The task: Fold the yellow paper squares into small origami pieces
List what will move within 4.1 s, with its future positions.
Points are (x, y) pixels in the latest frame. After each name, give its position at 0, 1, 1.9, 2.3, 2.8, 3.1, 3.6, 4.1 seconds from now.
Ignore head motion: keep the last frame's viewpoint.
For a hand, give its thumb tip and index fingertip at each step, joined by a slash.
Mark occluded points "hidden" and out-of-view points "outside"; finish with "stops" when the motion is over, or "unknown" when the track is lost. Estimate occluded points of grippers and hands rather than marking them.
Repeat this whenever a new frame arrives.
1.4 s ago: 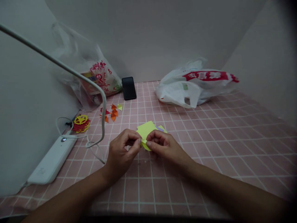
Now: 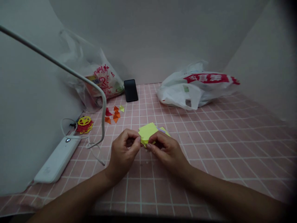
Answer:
left hand: (139, 137)/(140, 139) (144, 141)/(143, 139) (145, 141)/(146, 138) (147, 140)/(146, 143) stops
right hand: (147, 144)/(150, 146) (150, 141)/(153, 134) (147, 141)/(150, 142) (146, 143)/(149, 143) (147, 141)/(148, 144) (148, 137)/(149, 145) (147, 139)/(149, 146) (146, 140)/(149, 147)

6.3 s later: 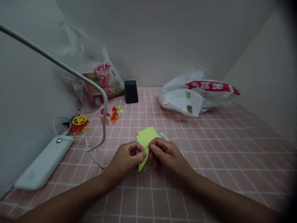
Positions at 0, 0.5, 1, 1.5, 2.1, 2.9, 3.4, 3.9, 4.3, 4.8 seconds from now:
yellow folded origami paper: (144, 158) (144, 158) (145, 159) (146, 157) (146, 152) (145, 148) (145, 150) (147, 149) (150, 145) (148, 147)
left hand: (148, 153)/(144, 157) (148, 151)/(145, 155) (149, 154)/(145, 157) (151, 155)/(147, 156) (149, 152)/(146, 149) (143, 145)/(139, 137) (140, 142)/(137, 136) (144, 144)/(143, 138) (148, 152)/(145, 137) (147, 151)/(146, 146)
right hand: (149, 145)/(151, 153) (148, 149)/(150, 153) (148, 149)/(150, 156) (149, 146)/(153, 153) (147, 149)/(151, 154) (145, 150)/(151, 154) (148, 149)/(150, 149) (145, 150)/(152, 156) (148, 150)/(155, 156) (149, 151)/(154, 157)

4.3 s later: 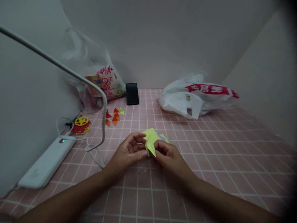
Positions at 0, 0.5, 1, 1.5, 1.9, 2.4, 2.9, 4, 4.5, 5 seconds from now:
yellow folded origami paper: (150, 146) (149, 148) (147, 150) (147, 150) (146, 150) (146, 150) (146, 155) (147, 150) stops
left hand: (148, 153)/(145, 138) (148, 152)/(147, 147) (148, 151)/(145, 150) (145, 150)/(144, 149) (146, 151)/(141, 145) (149, 152)/(145, 150) (150, 154)/(144, 157) (146, 147)/(144, 151) (143, 141)/(145, 148) (144, 144)/(144, 153)
right hand: (149, 150)/(155, 157) (150, 152)/(154, 158) (148, 152)/(151, 150) (151, 152)/(151, 151) (151, 148)/(150, 145) (147, 150)/(152, 152) (146, 150)/(151, 155) (148, 146)/(151, 154) stops

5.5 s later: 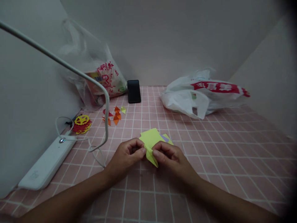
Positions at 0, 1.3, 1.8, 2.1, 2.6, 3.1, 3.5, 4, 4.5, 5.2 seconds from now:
yellow folded origami paper: (150, 155) (150, 165) (149, 165) (147, 164) (148, 163) (146, 154) (150, 148) (151, 150) (151, 149) (152, 152)
left hand: (147, 149)/(145, 153) (149, 155)/(147, 159) (150, 154)/(147, 159) (148, 151)/(145, 157) (150, 151)/(146, 158) (144, 144)/(142, 151) (143, 143)/(141, 148) (149, 148)/(144, 156) (149, 149)/(145, 157) (153, 152)/(149, 160)
right hand: (151, 151)/(153, 159) (150, 156)/(154, 165) (150, 157)/(155, 166) (148, 158)/(150, 168) (147, 158)/(149, 167) (145, 161)/(152, 168) (156, 144)/(160, 152) (157, 142)/(159, 151) (157, 141)/(157, 153) (153, 149)/(157, 157)

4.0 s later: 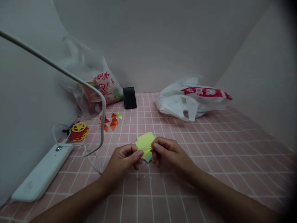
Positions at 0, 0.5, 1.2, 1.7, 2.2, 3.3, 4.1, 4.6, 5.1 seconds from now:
left hand: (144, 151)/(140, 159) (145, 152)/(141, 160) (149, 155)/(145, 163) (148, 154)/(144, 162) (149, 157)/(145, 165) (144, 152)/(142, 158) (144, 154)/(141, 156) (149, 161)/(147, 160) (145, 155)/(146, 160)
right hand: (151, 144)/(154, 154) (151, 144)/(152, 155) (148, 152)/(153, 159) (150, 147)/(154, 154) (150, 151)/(154, 158) (150, 148)/(152, 157) (146, 156)/(149, 158) (147, 156)/(152, 161) (146, 156)/(149, 157)

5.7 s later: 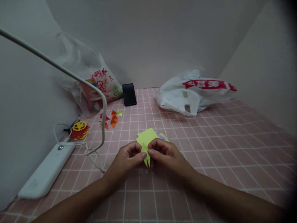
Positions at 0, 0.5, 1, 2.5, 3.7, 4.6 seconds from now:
left hand: (148, 153)/(142, 156) (148, 152)/(144, 155) (150, 154)/(148, 157) (146, 150)/(144, 151) (145, 151)/(142, 148) (145, 151)/(142, 151)
right hand: (146, 151)/(149, 153) (146, 152)/(148, 150) (148, 152)/(150, 152) (149, 152)/(150, 157) (150, 154)/(151, 162) (150, 154)/(151, 162)

